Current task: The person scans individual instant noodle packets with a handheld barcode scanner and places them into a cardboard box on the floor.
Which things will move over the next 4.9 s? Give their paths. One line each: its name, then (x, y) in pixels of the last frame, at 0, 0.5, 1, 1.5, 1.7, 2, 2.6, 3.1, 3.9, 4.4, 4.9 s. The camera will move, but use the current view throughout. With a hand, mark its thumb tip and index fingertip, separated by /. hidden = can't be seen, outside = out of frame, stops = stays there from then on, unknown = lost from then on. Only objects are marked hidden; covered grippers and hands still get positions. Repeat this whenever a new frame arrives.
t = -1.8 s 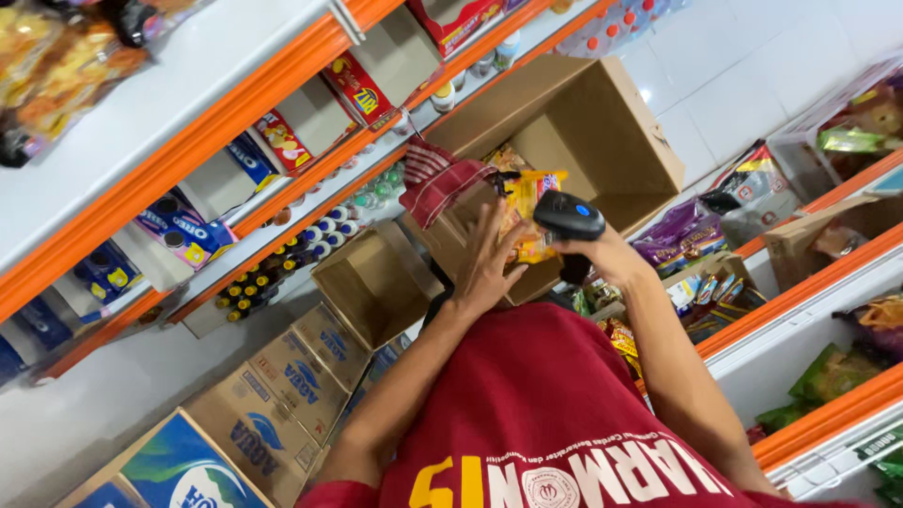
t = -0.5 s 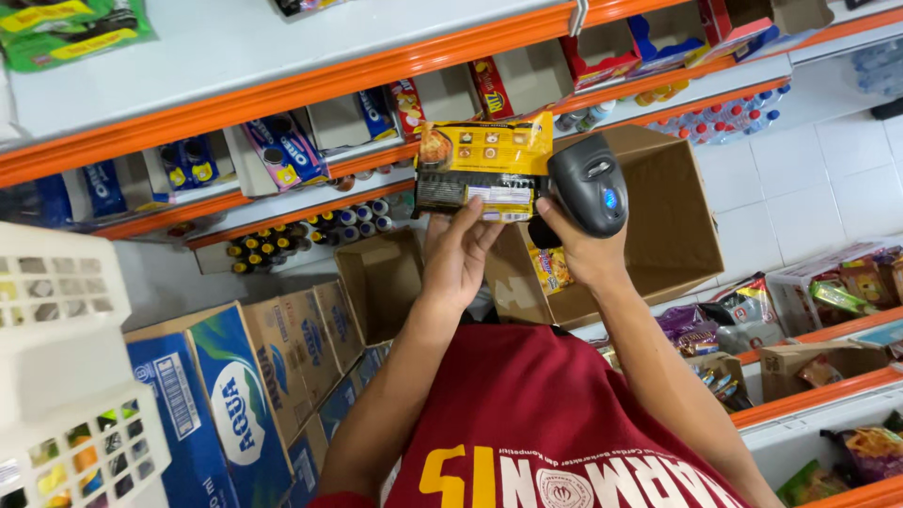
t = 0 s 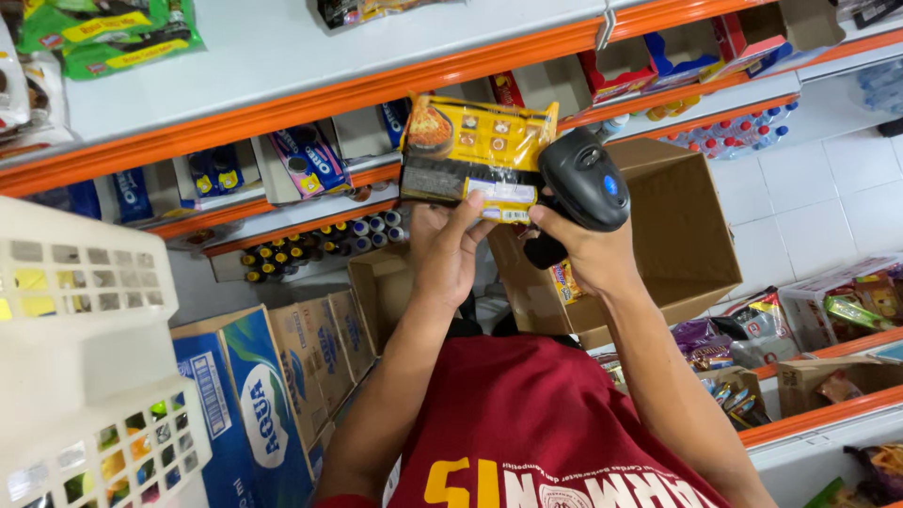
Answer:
black handheld barcode scanner: (581, 183) (542, 185) (539, 184) (496, 229) (493, 233) (488, 235) (460, 48) outside (483, 21) (538, 65) (657, 246)
yellow instant noodle packet: (477, 158) (436, 154) (413, 146) (362, 133) (361, 133) (360, 134) (330, 57) outside outside outside outside
left hand: (474, 195)/(465, 170) (432, 191)/(431, 172) (412, 189)/(412, 172) (377, 177)/(370, 163) (375, 176)/(369, 162) (377, 180)/(364, 160) (350, 123)/(346, 60) (301, 19)/outside outside (444, 124)/(421, 85) (569, 268)/(562, 228)
right hand: (535, 216)/(551, 182) (495, 217)/(508, 183) (494, 208)/(505, 182) (464, 257)/(471, 243) (463, 263)/(468, 251) (459, 266)/(465, 255) (390, 88)/(414, 59) outside (456, 27)/(457, 17) (513, 78)/(500, 60) (634, 249)/(637, 239)

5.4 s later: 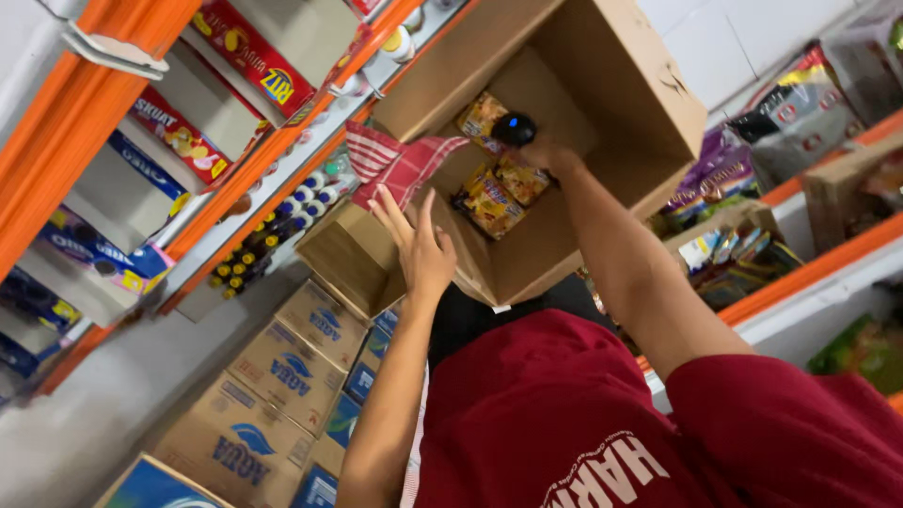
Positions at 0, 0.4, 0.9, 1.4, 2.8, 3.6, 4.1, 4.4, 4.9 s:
black handheld barcode scanner: (514, 131) (468, 188) (464, 190) (552, 149) (570, 264) (562, 256) (472, 260) (454, 250) (447, 279)
yellow instant noodle packet: (491, 203) (485, 211) (491, 211) (519, 193) (438, 273) (415, 250) (334, 257) (315, 255) (246, 261)
left hand: (437, 232)/(432, 191) (436, 220)/(437, 185) (441, 216)/(440, 185) (510, 264)/(496, 212) (399, 325)/(422, 257) (428, 298)/(416, 255) (362, 289)/(350, 265) (344, 288)/(337, 262) (291, 283)/(296, 264)
right hand: (506, 149)/(527, 152) (479, 207)/(485, 192) (479, 208)/(483, 194) (557, 193)/(545, 169) (523, 300)/(537, 252) (501, 280)/(516, 241) (429, 293)/(434, 254) (415, 286)/(417, 248) (431, 311)/(417, 275)

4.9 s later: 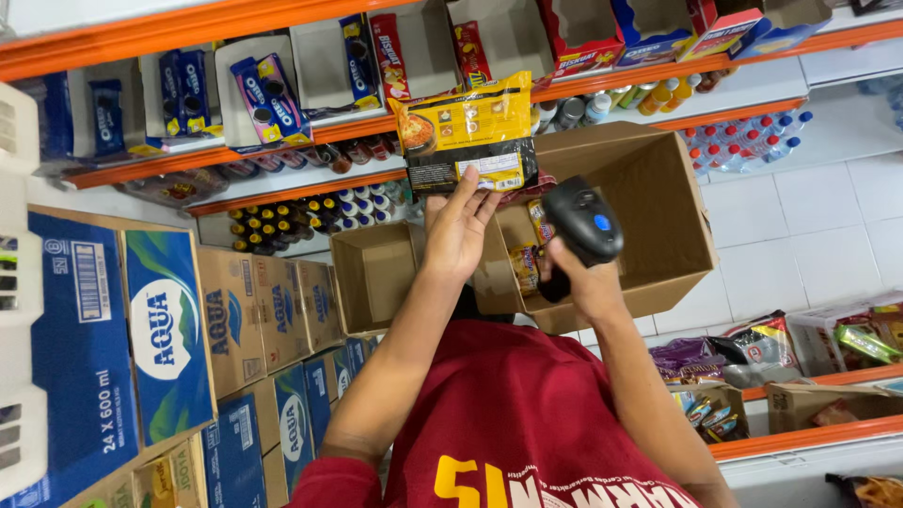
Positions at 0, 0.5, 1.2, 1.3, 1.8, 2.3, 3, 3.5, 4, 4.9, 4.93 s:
black handheld barcode scanner: (581, 224) (553, 240) (591, 212) (603, 186) (457, 84) outside outside outside outside (597, 229) (597, 231)
yellow instant noodle packet: (467, 137) (464, 135) (458, 147) (475, 153) (329, 108) (128, 13) outside outside outside hidden hidden
left hand: (470, 175)/(475, 168) (474, 173)/(474, 162) (485, 179)/(465, 162) (481, 193)/(446, 163) (318, 163)/(284, 129) (161, 90)/(74, 23) (146, 51)/(65, 10) outside outside (514, 270)/(512, 228) (516, 272)/(514, 232)
right hand: (557, 242)/(553, 219) (526, 265)/(531, 261) (551, 231)/(554, 218) (559, 213)/(561, 190) (394, 132)/(422, 77) (248, 27)/outside (175, 6)/outside (159, 14)/outside (222, 4)/outside (576, 243)/(582, 235) (577, 248)/(581, 242)

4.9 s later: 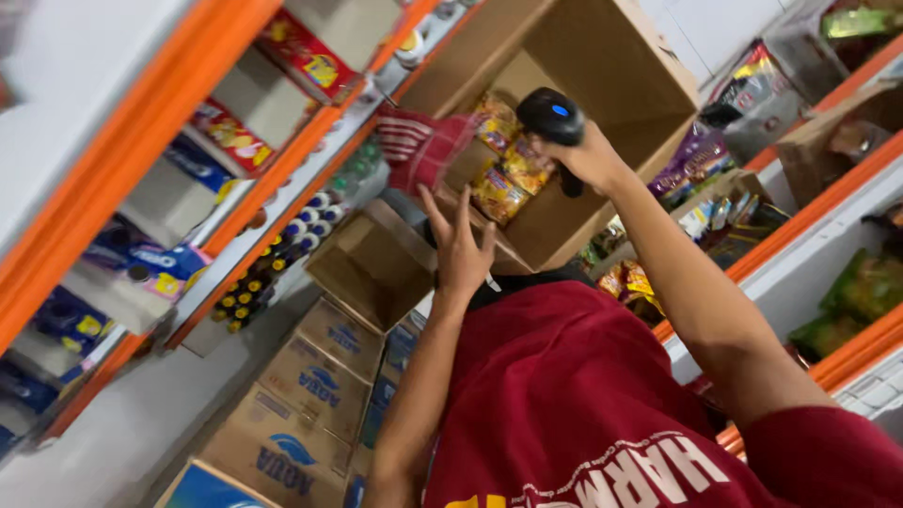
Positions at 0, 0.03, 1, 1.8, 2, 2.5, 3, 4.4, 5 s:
black handheld barcode scanner: (550, 120) (552, 117) (507, 143) (621, 128) (658, 126) (618, 113) (606, 131) (619, 123) (599, 126)
yellow instant noodle packet: (528, 167) (528, 167) (524, 167) (559, 167) (538, 170) (498, 168) (492, 138) (481, 135) (441, 144)
left hand: (494, 223)/(465, 185) (497, 223)/(470, 185) (515, 199)/(495, 159) (553, 201)/(568, 159) (536, 199)/(523, 179) (507, 213)/(476, 179) (460, 211)/(479, 200) (501, 196)/(494, 175) (485, 199)/(470, 169)
right hand: (538, 150)/(538, 135) (541, 150)/(541, 137) (522, 161)/(519, 144) (618, 165)/(591, 129) (630, 163)/(606, 126) (574, 164)/(582, 129) (559, 179)/(564, 131) (560, 169)/(583, 128) (555, 166)/(561, 133)

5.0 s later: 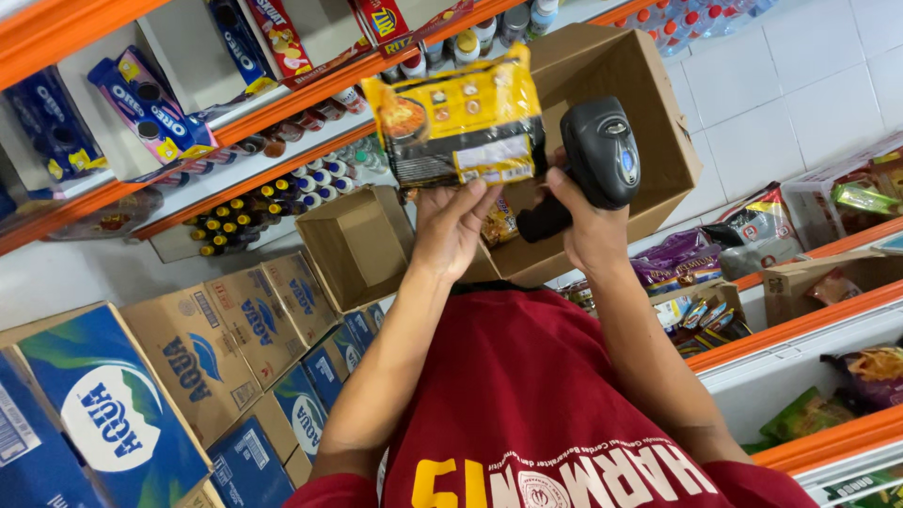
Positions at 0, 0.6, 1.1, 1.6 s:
black handheld barcode scanner: (597, 157) (545, 216) (514, 155) (325, 177)
yellow instant noodle packet: (457, 124) (426, 121) (386, 124) (228, 238)
left hand: (477, 186)/(474, 156) (455, 176)/(444, 147) (418, 183)/(375, 165) (212, 284)/(179, 272)
right hand: (549, 179)/(563, 152) (511, 246)/(520, 231) (458, 202)/(472, 137) (297, 237)/(297, 162)

